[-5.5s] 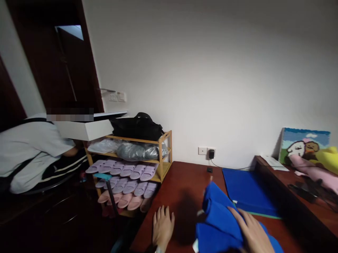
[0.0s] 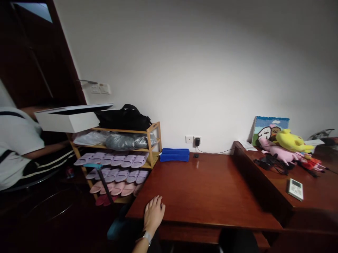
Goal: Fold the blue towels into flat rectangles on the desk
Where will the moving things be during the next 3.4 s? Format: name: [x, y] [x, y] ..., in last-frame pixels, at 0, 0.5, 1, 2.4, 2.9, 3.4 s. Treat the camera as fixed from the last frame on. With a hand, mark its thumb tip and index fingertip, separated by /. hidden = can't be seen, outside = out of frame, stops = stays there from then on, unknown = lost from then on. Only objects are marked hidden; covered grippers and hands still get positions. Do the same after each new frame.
blue towel with white tag: hidden hidden hidden [184, 196] [183, 198] [189, 202]
left hand: [160, 205]/[162, 198] [159, 191]/[161, 189] [158, 187]/[160, 183] [160, 196]/[165, 194] [163, 201]/[162, 207] [178, 203]/[183, 198]

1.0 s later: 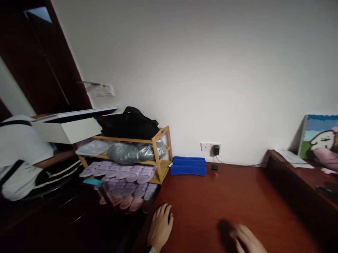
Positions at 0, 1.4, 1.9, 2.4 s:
blue towel with white tag: hidden [206, 240] [207, 248] outside
left hand: [169, 214]/[172, 206] [172, 235]/[178, 230] outside outside
right hand: [224, 217]/[223, 207] outside outside outside

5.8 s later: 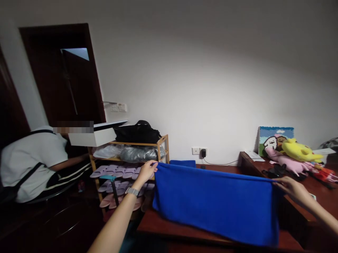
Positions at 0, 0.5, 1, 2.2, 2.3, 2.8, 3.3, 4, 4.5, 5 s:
blue towel with white tag: [217, 202] [206, 192] [207, 207] [199, 208] [199, 202] stops
left hand: [160, 163]/[158, 164] [159, 194]/[157, 199] [149, 220]/[152, 219] unknown
right hand: [272, 183]/[276, 184] [268, 212]/[260, 205] unknown

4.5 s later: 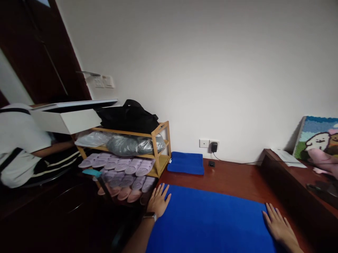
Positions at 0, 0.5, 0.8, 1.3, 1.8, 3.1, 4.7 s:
left hand: [169, 193]/[168, 184] [167, 194]/[168, 185] [168, 193]/[168, 184] [168, 192]/[168, 184] [168, 193]/[168, 184] [169, 191]/[167, 182] [166, 217]/[167, 203]
right hand: [263, 215]/[262, 206] [207, 199]/[210, 190] [187, 200]/[189, 189] [258, 208]/[261, 199] [267, 210]/[273, 205] [264, 211]/[268, 202] [268, 248]/[263, 227]

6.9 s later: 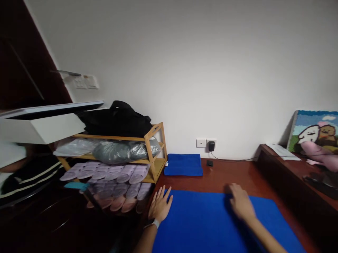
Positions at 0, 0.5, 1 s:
right hand: [232, 199]/[231, 186] [245, 200]/[247, 190] [267, 202]/[270, 194]

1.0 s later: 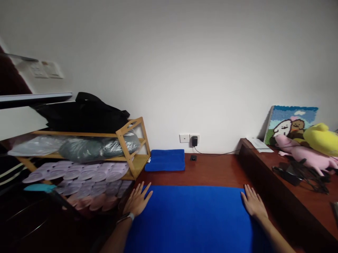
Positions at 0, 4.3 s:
blue towel with white tag: [195, 218] [138, 235]
left hand: [151, 191]/[149, 182] outside
right hand: [242, 194]/[246, 186] [150, 183]/[148, 184]

